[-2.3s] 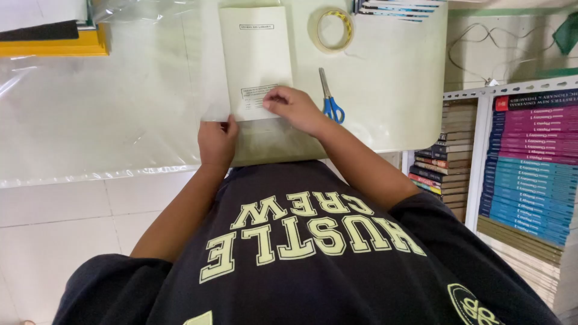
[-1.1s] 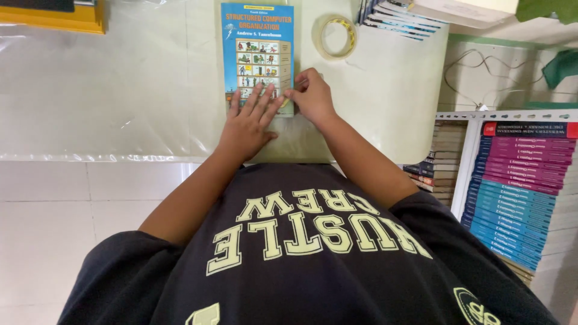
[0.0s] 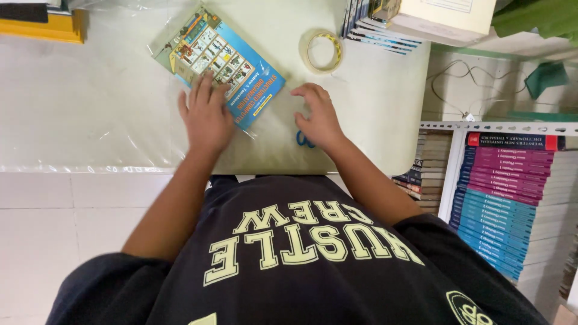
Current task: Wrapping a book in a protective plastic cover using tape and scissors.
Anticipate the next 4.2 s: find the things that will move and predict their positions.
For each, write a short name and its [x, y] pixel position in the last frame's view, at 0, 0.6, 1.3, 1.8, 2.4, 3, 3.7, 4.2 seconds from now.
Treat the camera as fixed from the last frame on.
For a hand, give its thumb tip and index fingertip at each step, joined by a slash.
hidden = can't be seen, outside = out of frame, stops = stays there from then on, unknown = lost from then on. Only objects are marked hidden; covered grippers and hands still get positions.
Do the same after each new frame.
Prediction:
blue paperback book in clear plastic cover: [219, 68] [226, 71] [209, 84] [209, 82] [204, 77] [205, 77] [185, 59] [183, 59]
blue-handled scissors: [304, 137] [304, 137] [304, 137] [297, 125] [289, 131] [275, 143] [232, 147] [230, 142]
left hand: [222, 108]/[226, 89] [192, 97]/[188, 77] [224, 160]/[236, 141] [250, 152]/[252, 152] [239, 132]/[245, 130] [237, 129]/[240, 131] [221, 118]/[228, 122] [222, 111]/[229, 114]
right hand: [299, 116]/[294, 93] [275, 138]/[270, 104] [255, 137]/[264, 128] [293, 133]/[306, 135] [285, 147]/[300, 142] [284, 156]/[288, 154] [235, 157]/[240, 173] [235, 149]/[236, 168]

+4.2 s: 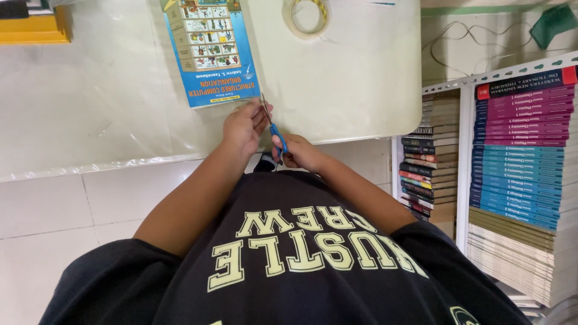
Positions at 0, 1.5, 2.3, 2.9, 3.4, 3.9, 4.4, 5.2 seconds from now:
blue paperback book in clear plastic cover: [211, 50] [215, 39] [215, 41] [216, 40] [217, 44] [226, 49] stops
blue-handled scissors: [274, 129] [275, 123] [274, 121] [286, 124] [309, 96] [276, 78] [285, 79] [312, 85]
left hand: [254, 99]/[261, 101] [259, 95]/[256, 100] [258, 96]/[255, 101] [257, 96]/[259, 98] [265, 106]/[259, 102] [257, 105]/[259, 108] [261, 107]/[262, 111] [268, 107]/[271, 106]
right hand: [275, 136]/[276, 156] [275, 129]/[280, 146] [273, 130]/[280, 145] [291, 128]/[296, 151] [311, 113]/[313, 112] [281, 101]/[291, 91] [286, 102]/[296, 90] [302, 98]/[314, 111]

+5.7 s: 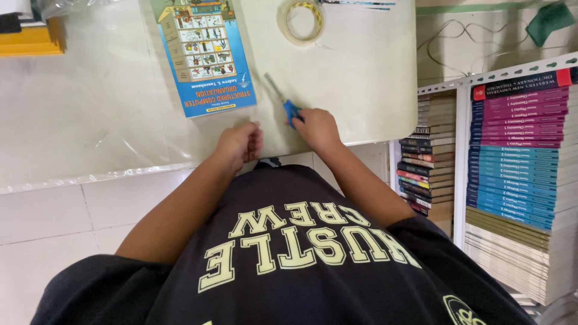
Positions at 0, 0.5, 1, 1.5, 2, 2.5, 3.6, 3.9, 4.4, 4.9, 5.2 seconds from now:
blue paperback book in clear plastic cover: [206, 56] [214, 56] [212, 52] [213, 49] [228, 58] stops
blue-handled scissors: [287, 105] [284, 90] [282, 95] [282, 95] [282, 95] [282, 95] [282, 95] [282, 95] [310, 92] [305, 103] [309, 99]
roll of clear tape: [302, 22] [302, 22] [302, 22] [302, 22] [289, 74] [275, 120] [281, 111] [283, 109] [276, 110] [259, 106] [259, 108]
left hand: [257, 124]/[259, 134] [237, 107]/[231, 85] [236, 100]/[231, 82] [233, 100]/[229, 83] [261, 91]/[257, 75] [283, 110]/[281, 96] [311, 131]/[309, 118] [303, 117]/[301, 111] [275, 89]/[278, 81] [258, 86]/[259, 77] [258, 91]/[260, 80]
right hand: [289, 120]/[296, 124] [293, 105]/[305, 105] [308, 62]/[317, 53] [327, 51]/[327, 50] [309, 69]/[307, 71] [296, 114]/[296, 114] [318, 114]/[327, 109] [310, 76]/[315, 71] [318, 108]/[325, 100] [319, 111]/[323, 106] [317, 113]/[320, 108]

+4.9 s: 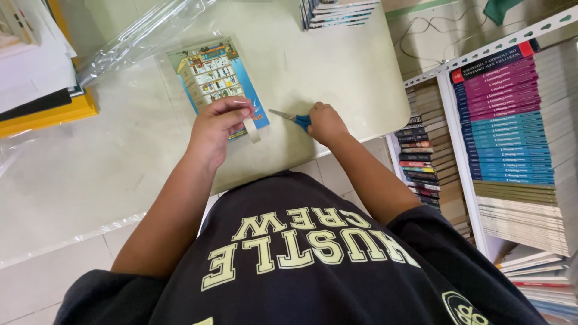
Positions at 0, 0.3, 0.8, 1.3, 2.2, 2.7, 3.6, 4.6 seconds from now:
blue-handled scissors: [297, 119] [299, 115] [263, 70] [266, 71] [284, 120] [283, 117] [279, 119] [324, 85]
roll of clear tape: [250, 129] [250, 131] [254, 132] [251, 130] [245, 123] [250, 132] [252, 142] [271, 100]
left hand: [246, 112]/[246, 103] [247, 116]/[247, 106] [254, 127]/[256, 119] [267, 150]/[253, 112] [248, 107]/[246, 101] [246, 105]/[251, 93] [255, 108]/[263, 112] [272, 64]/[278, 69]
right hand: [311, 125]/[315, 120] [308, 128]/[311, 122] [258, 105]/[274, 80] [257, 107]/[272, 70] [305, 145]/[307, 117] [307, 138]/[309, 106] [304, 133]/[315, 118] [335, 100]/[341, 98]

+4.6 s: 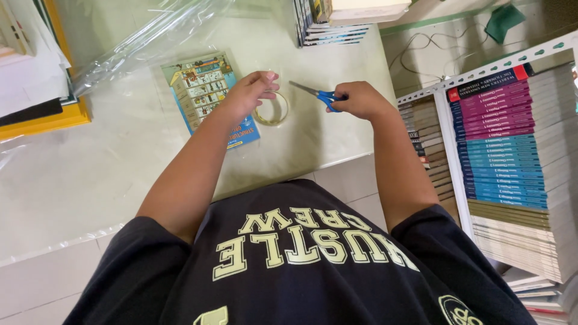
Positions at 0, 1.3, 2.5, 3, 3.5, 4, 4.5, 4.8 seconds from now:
blue paperback book in clear plastic cover: [211, 102] [211, 102] [211, 102] [209, 112] [191, 109] [210, 97] [220, 99] [223, 97]
blue-handled scissors: [322, 96] [339, 90] stops
roll of clear tape: [270, 108] [292, 89] [318, 81] stops
left hand: [271, 73]/[276, 78] [204, 130]/[214, 125] [246, 164]/[233, 147] [189, 134]/[180, 119] [228, 127]/[232, 111] [233, 162]/[238, 123] [232, 151]/[241, 126] [254, 158]/[258, 128]
right hand: [332, 108]/[338, 106] [304, 90]/[311, 91] [253, 130]/[251, 129] [274, 126]/[269, 121] [279, 133]/[270, 110] [273, 115]/[289, 80] [285, 113]/[305, 83] [289, 116]/[308, 81]

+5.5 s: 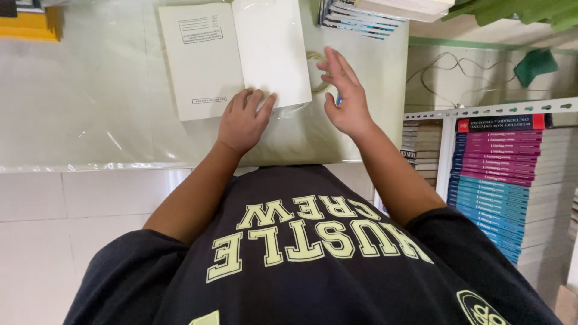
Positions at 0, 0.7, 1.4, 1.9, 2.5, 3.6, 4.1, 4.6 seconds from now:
blue paperback book in clear plastic cover: [238, 56] [261, 57] [263, 62] stops
left hand: [269, 112]/[273, 95] [270, 112]/[271, 105] [272, 114]/[268, 116] [276, 116]/[272, 113] [312, 127]/[309, 108] [319, 121]/[318, 119] [317, 122]/[317, 118] [317, 84]/[323, 98]
right hand: [329, 93]/[332, 43] [332, 100]/[321, 90] [334, 100]/[318, 93] [332, 108]/[326, 90] [334, 110]/[332, 82] [375, 41]/[401, 30] [367, 52]/[400, 31] [353, 90]/[367, 53]

